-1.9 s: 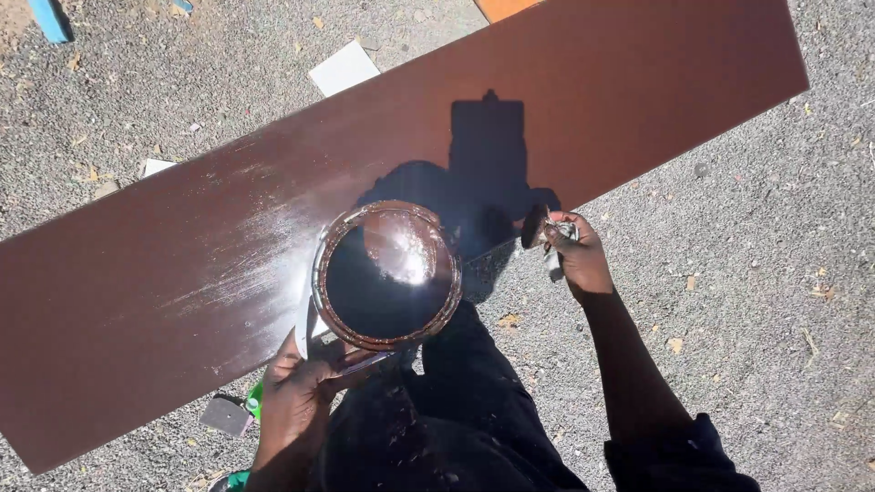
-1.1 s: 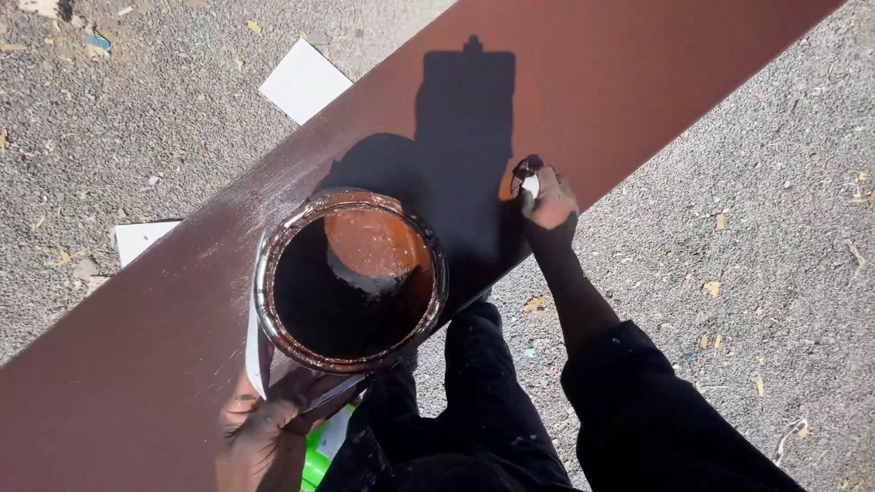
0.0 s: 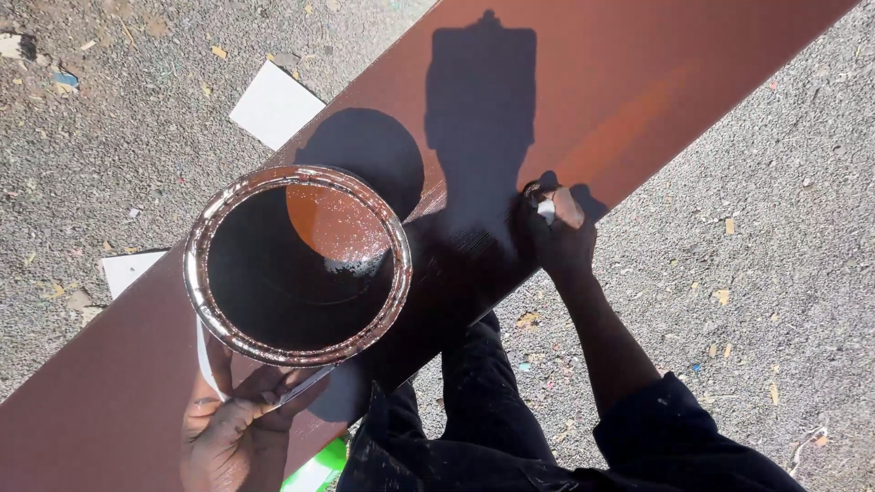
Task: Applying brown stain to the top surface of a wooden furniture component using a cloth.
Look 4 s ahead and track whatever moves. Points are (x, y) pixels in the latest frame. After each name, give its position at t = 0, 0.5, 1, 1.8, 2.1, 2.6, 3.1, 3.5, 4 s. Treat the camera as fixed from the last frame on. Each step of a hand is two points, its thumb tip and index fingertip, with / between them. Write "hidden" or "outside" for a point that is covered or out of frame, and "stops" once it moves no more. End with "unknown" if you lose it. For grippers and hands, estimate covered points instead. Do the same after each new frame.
can of brown stain: (297, 269) (301, 256) (320, 261) (324, 248) (316, 273) (277, 284) (278, 408) outside outside
stain-soaked cloth: (540, 201) (452, 266) (688, 78) (500, 206) (687, 53) (407, 272) (454, 453) outside outside
left hand: (272, 407)/(224, 311) (268, 391)/(246, 331) (286, 401)/(237, 296) (280, 382)/(251, 305) (292, 376)/(255, 293) (241, 428)/(208, 344) outside/(216, 424) outside outside
right hand: (532, 210)/(537, 201) (453, 293)/(451, 260) (694, 85)/(698, 66) (500, 230)/(505, 204) (685, 69)/(693, 47) (401, 283)/(408, 265) (446, 450)/(440, 425) outside/(312, 487) outside

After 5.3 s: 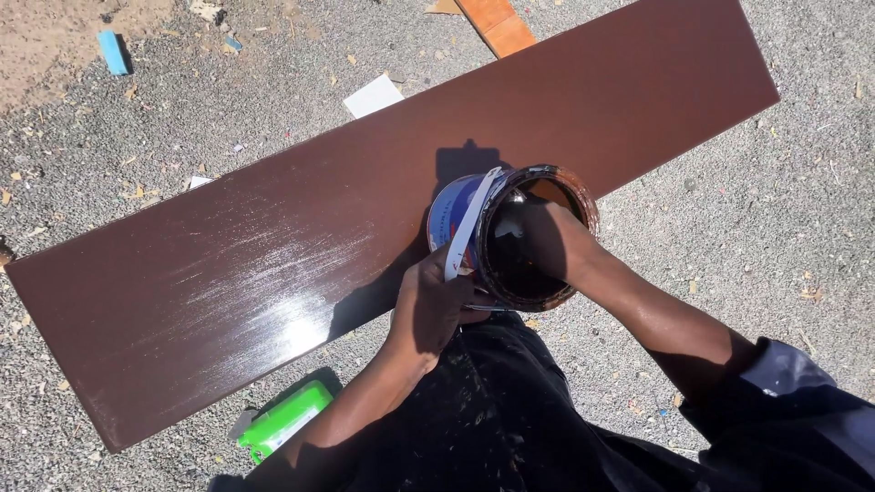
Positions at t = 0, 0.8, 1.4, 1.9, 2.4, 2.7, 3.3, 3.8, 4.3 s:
can of brown stain: (513, 236) (500, 233) (504, 234) (518, 220) (530, 192) (511, 154) (457, 130) (476, 134) (490, 103)
stain-soaked cloth: (509, 232) (533, 253) (536, 258) (542, 243) (577, 217) (630, 166) (551, 150) (522, 179) (692, 81)
left hand: (473, 287)/(485, 237) (472, 283)/(487, 238) (486, 279)/(479, 226) (502, 267)/(494, 216) (505, 243)/(501, 207) (479, 218)/(467, 173) (440, 195)/(410, 155) (449, 186)/(425, 164) (482, 147)/(442, 106)
right hand: (502, 244)/(498, 243) (534, 253)/(525, 252) (529, 240)/(524, 253) (549, 223)/(553, 233) (592, 200)/(597, 210) (640, 171)/(632, 165) (554, 161)/(554, 144) (525, 185)/(523, 169) (688, 84)/(693, 74)

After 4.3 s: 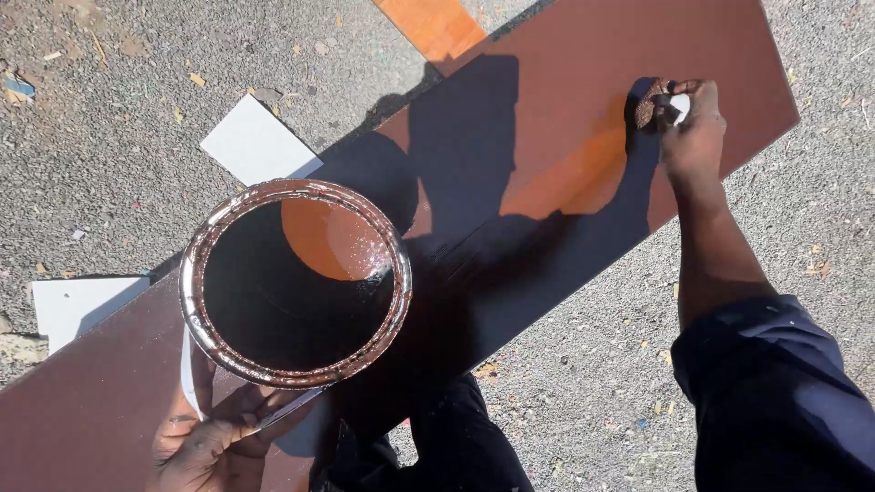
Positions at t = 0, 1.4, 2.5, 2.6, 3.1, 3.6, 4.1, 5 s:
can of brown stain: (295, 287) (235, 276) (223, 260) (224, 262) (214, 271) (202, 285) (150, 376) outside
stain-soaked cloth: (662, 105) (592, 150) (589, 135) (522, 183) (407, 254) (567, 125) (333, 365) (280, 478)
left hand: (255, 432)/(207, 319) (197, 430)/(145, 326) (190, 415)/(130, 306) (181, 413)/(133, 312) (173, 427)/(126, 332) (172, 442)/(125, 350) outside/(105, 439) outside
right hand: (655, 109)/(663, 94) (595, 159)/(601, 148) (594, 142)/(596, 133) (527, 192)/(533, 182) (430, 284)/(413, 247) (573, 132)/(580, 124) (333, 370)/(339, 345) (290, 487)/(296, 422)

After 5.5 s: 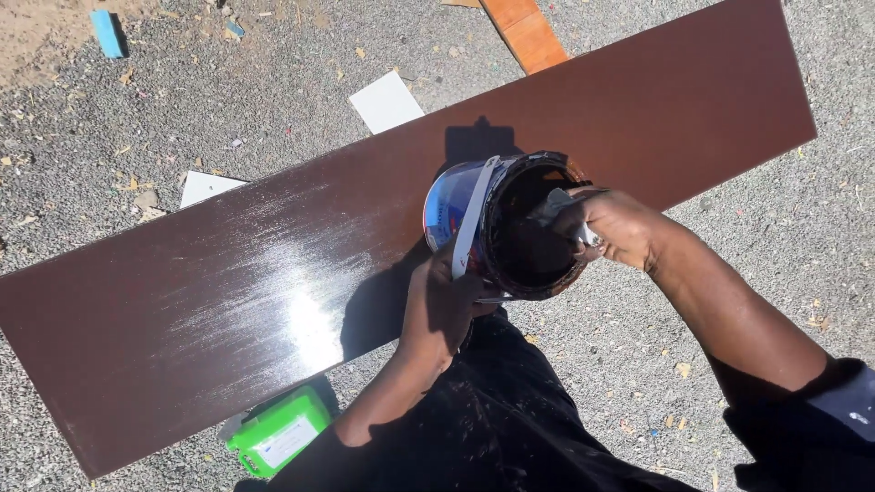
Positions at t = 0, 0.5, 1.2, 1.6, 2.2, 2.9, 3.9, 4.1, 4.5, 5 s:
can of brown stain: (506, 225) (511, 233) (507, 142) (453, 128) (482, 96) (496, 28) (467, 28) (488, 17) (478, 21) (486, 19)
stain-soaked cloth: (552, 228) (551, 253) (623, 144) (552, 148) (509, 191) (590, 141) (636, 127) (497, 195) (615, 130) (560, 147)
left hand: (484, 282)/(487, 237) (495, 290)/(489, 233) (479, 214)/(465, 175) (442, 198)/(404, 164) (468, 164)/(430, 124) (483, 96)/(449, 38) (461, 104)/(428, 50) (478, 89)/(448, 30) (469, 95)/(437, 42) (476, 93)/(439, 35)
right hand: (550, 228)/(544, 215) (549, 240)/(542, 252) (630, 144)/(627, 135) (564, 157)/(554, 143) (512, 198)/(513, 177) (591, 145)/(597, 139) (638, 129)/(647, 128) (506, 200)/(505, 186) (617, 136)/(625, 131) (559, 148)/(564, 141)

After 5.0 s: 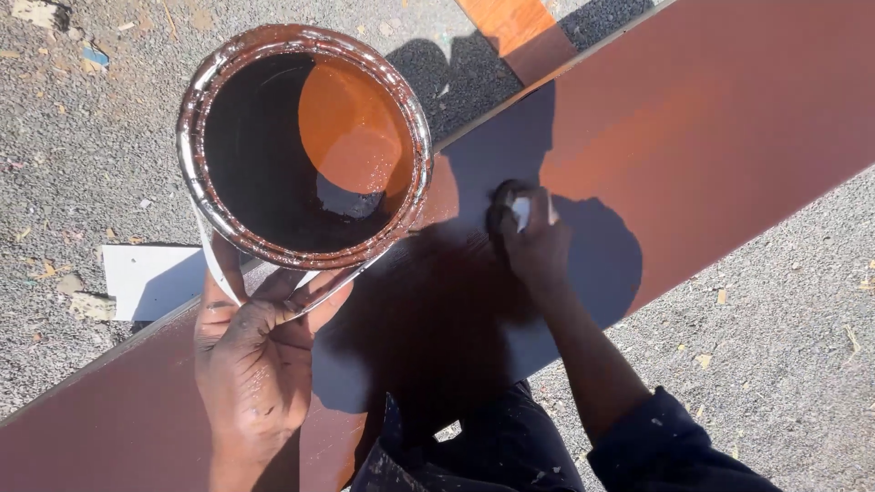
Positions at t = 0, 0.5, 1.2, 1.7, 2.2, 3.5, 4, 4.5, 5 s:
can of brown stain: (304, 153) (306, 167) (247, 277) (288, 431) outside outside (368, 374) (296, 199) (301, 173)
stain-soaked cloth: (513, 209) (599, 134) (397, 279) (490, 421) (397, 371) (455, 482) (589, 283) (499, 160) (478, 175)
left hand: (296, 314)/(228, 202) (288, 326)/(225, 207) (239, 434)/(187, 327) outside/(259, 457) outside outside outside/(325, 396) (282, 355)/(237, 260) (279, 321)/(237, 228)
right hand: (512, 211)/(519, 199) (594, 136)/(608, 128) (417, 304)/(426, 301) (481, 433)/(478, 392) (404, 372)/(406, 350) (431, 459)/(443, 472) (597, 319)/(589, 278) (512, 160)/(508, 141) (485, 186)/(488, 170)

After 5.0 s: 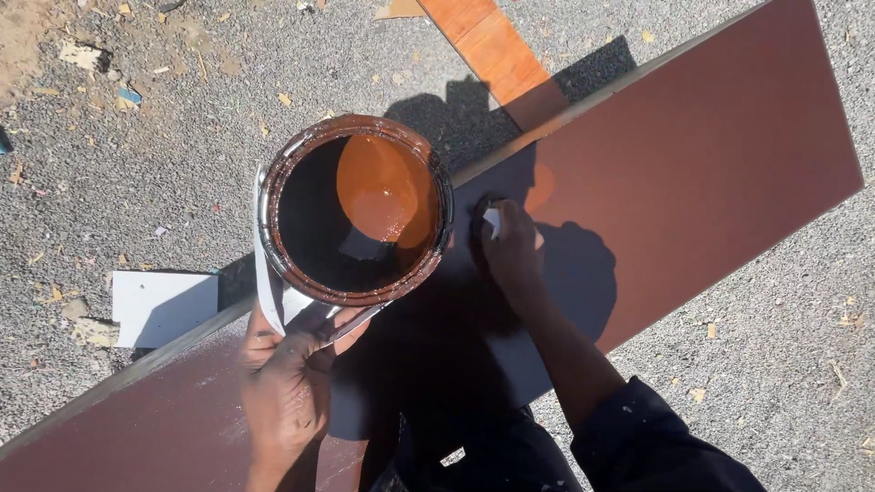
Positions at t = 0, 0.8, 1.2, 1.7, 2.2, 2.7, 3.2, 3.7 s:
can of brown stain: (354, 215) (333, 161) (324, 161) (337, 158) (320, 177) (204, 310) outside outside
stain-soaked cloth: (489, 219) (480, 237) (568, 184) (461, 227) (669, 74) (411, 219) (341, 426) outside
left hand: (330, 344)/(293, 260) (317, 284)/(273, 202) (317, 282)/(266, 202) (327, 278)/(281, 201) (320, 305)/(261, 221) (206, 474)/(130, 378) outside outside
right hand: (496, 228)/(499, 215) (486, 247)/(491, 233) (579, 196)/(580, 184) (474, 235)/(478, 219) (668, 80)/(675, 79) (414, 228)/(424, 217) (334, 423)/(350, 416) outside

